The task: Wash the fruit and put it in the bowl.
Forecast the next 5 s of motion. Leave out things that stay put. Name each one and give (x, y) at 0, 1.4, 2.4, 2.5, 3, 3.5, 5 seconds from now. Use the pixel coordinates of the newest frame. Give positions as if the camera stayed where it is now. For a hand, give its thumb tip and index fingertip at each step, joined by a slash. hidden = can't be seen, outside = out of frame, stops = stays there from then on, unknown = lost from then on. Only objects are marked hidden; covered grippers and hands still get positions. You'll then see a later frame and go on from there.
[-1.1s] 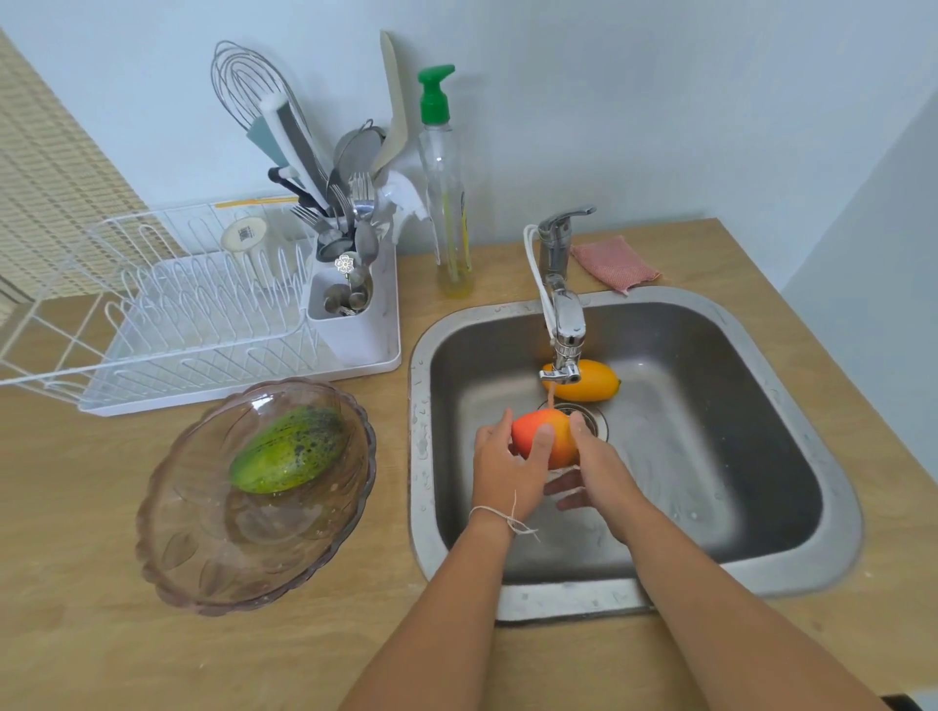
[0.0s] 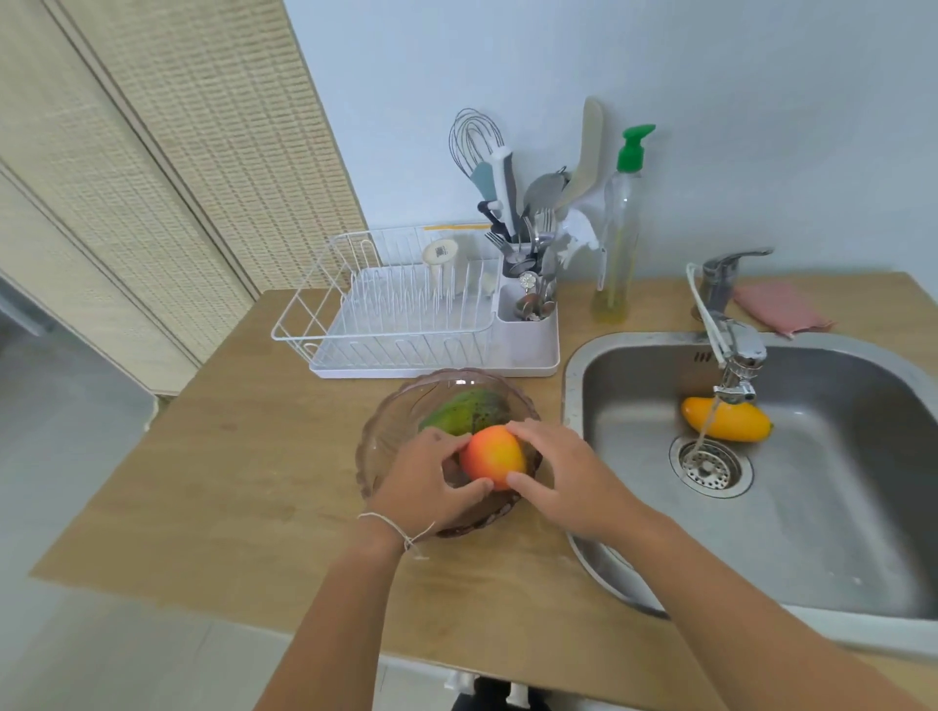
red-yellow mango: (492, 456) (479, 474) stops
long yellow-orange mango: (727, 419) (701, 432) (718, 438) (721, 440) (710, 438) (708, 447) (526, 413)
left hand: (493, 483)/(474, 431) (692, 471)/(686, 450) (697, 427)/(697, 429) (707, 432)/(693, 419) (694, 419)/(675, 435) (669, 422)/(666, 423) (526, 429)/(503, 386)
right hand: (503, 473)/(503, 420) (681, 467)/(698, 436) (746, 424)/(725, 421) (749, 425)/(731, 424) (722, 438)/(726, 419) (717, 439)/(718, 421) (548, 402)/(538, 375)

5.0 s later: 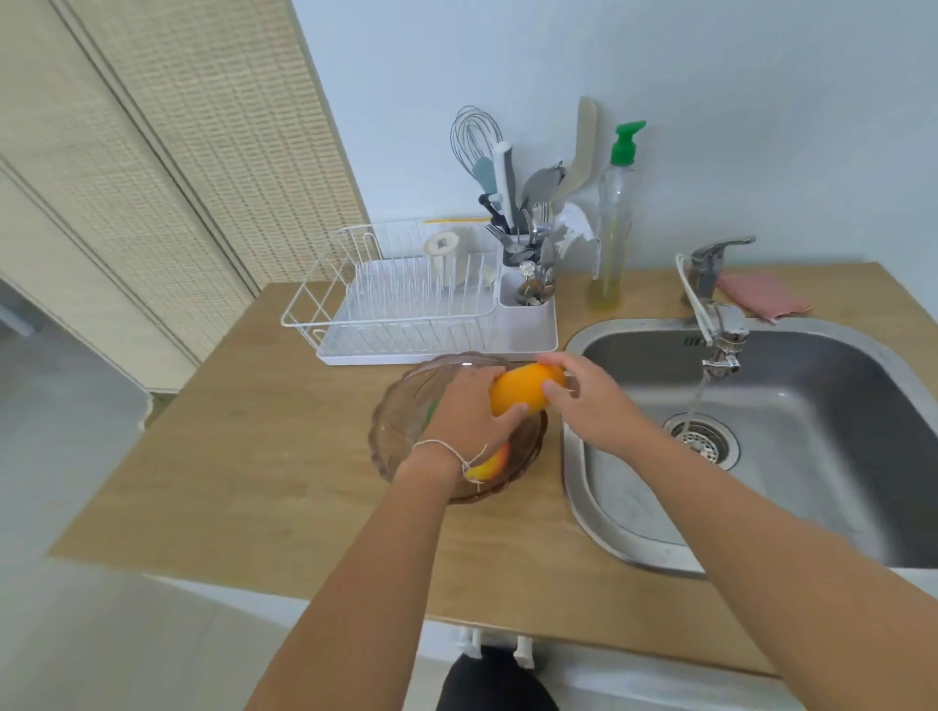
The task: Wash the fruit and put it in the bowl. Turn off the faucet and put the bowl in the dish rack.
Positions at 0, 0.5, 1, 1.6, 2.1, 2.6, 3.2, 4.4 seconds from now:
long yellow-orange mango: (526, 388) (489, 427) (496, 443) stops
left hand: (526, 404)/(503, 366) (490, 439)/(483, 385) (513, 417)/(483, 360) (713, 458)/(688, 413) (678, 446)/(655, 409) (766, 360)/(752, 308) (755, 360)/(748, 311) (374, 440)/(368, 438)
right hand: (546, 381)/(536, 357) (511, 436)/(504, 405) (551, 422)/(546, 381) (769, 476)/(762, 450) (777, 484)/(765, 461) (761, 296)/(745, 279) (745, 278)/(749, 269) (529, 404)/(531, 407)

